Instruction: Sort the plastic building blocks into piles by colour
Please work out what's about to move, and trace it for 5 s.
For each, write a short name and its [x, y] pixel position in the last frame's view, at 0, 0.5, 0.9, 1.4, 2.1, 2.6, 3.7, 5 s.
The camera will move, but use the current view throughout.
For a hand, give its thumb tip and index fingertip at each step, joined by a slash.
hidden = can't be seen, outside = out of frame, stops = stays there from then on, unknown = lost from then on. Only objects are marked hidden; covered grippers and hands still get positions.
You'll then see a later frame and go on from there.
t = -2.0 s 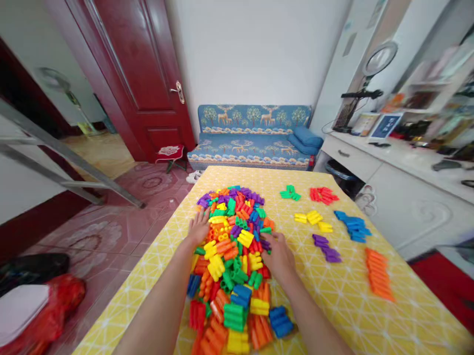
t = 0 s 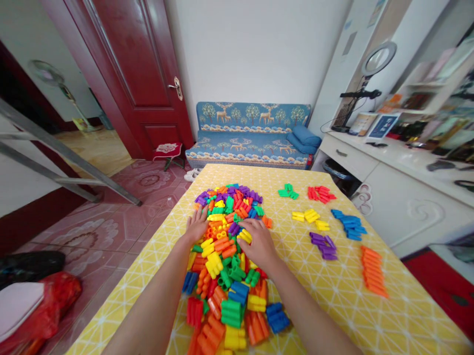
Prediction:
purple building block: [234, 230] [237, 228] [305, 240] [311, 246] [315, 243] stops
green building block: [273, 263] [273, 263] [273, 263] [273, 263] [273, 263] [284, 252] [293, 199] [291, 195]
orange building block: [267, 223] [267, 223] [267, 223] [267, 223] [267, 223] [267, 223] [267, 223] [279, 240]
right hand: [241, 238]/[237, 223] [235, 229]/[232, 226] [303, 237]/[305, 235] [306, 248]/[306, 250] [277, 274]/[265, 257] [285, 250]/[283, 246] [293, 203]/[294, 198] [280, 241]/[276, 235]

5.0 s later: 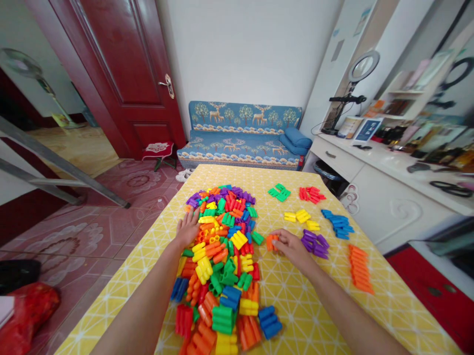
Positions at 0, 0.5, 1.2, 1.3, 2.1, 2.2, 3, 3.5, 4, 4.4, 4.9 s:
orange building block: [272, 242] [288, 265] [380, 270] [380, 269] [375, 269] stops
red building block: hidden hidden hidden hidden [248, 247] [251, 246] [272, 260] [270, 259] [263, 260] [259, 267] [258, 262]
blue building block: hidden hidden hidden hidden hidden hidden [266, 270] [268, 274] [270, 270] [276, 277] hidden
right hand: [273, 242]/[269, 237] [287, 269]/[284, 254] [372, 264]/[377, 259] [374, 264]/[379, 255] [254, 250]/[243, 242] [256, 248]/[249, 241] [275, 255]/[279, 265] [266, 260]/[272, 252] [267, 269]/[261, 262] [275, 277]/[265, 270] [258, 274]/[252, 256]

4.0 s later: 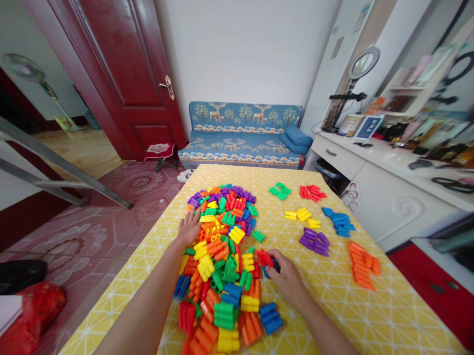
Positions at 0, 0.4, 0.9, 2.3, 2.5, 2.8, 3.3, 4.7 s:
red building block: [264, 258] [260, 265] [258, 260] hidden [314, 195] stops
blue building block: [271, 268] [277, 275] hidden [280, 280] stops
blue building block: hidden hidden hidden [240, 226] [240, 226] [240, 226] [233, 231] [328, 216]
right hand: [268, 267]/[262, 260] [276, 274]/[266, 268] [259, 272]/[253, 254] unknown

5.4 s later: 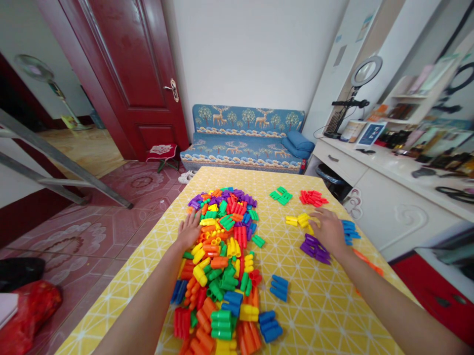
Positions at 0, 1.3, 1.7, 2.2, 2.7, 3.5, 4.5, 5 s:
green building block: [258, 241] [284, 200] [284, 199] [284, 199] [284, 199] [284, 199] hidden hidden
green building block: [253, 215] [253, 215] [253, 215] [264, 207] [272, 202] [272, 199] hidden hidden
green building block: [227, 223] [227, 223] [227, 223] [227, 223] [227, 223] [227, 223] [266, 198] [274, 199]
right hand: [311, 221]/[308, 216] [280, 189]/[282, 187] [266, 207]/[262, 201] [273, 205]/[268, 203] [271, 211]/[269, 208] [262, 212]/[260, 205] [268, 197]/[268, 195] [280, 199]/[280, 197]

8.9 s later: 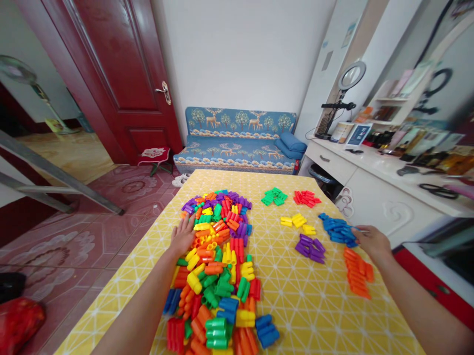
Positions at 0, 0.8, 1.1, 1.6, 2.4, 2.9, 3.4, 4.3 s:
blue building block: [267, 330] [267, 330] [267, 331] [280, 292] [304, 250] [323, 218] stops
yellow building block: [229, 253] [229, 253] [229, 253] [229, 253] [229, 253] [229, 253] [229, 253] [240, 247]

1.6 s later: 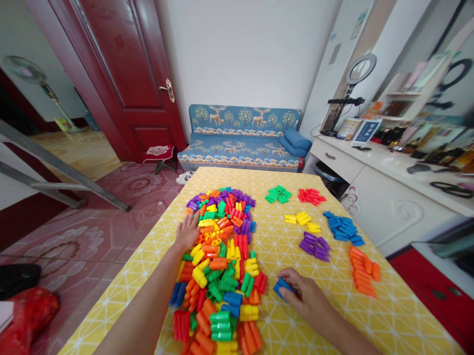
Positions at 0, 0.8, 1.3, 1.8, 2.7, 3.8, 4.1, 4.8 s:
blue building block: [284, 289] [309, 248] [328, 216] stops
yellow building block: [233, 249] [233, 249] [233, 249] [233, 249] [244, 243] [294, 210] stops
right hand: [282, 289]/[278, 285] [311, 247]/[309, 242] [328, 215]/[326, 213] [297, 224]/[290, 220] [246, 250]/[244, 238] [292, 210]/[291, 207] [256, 227]/[250, 223] [235, 228]/[235, 222]

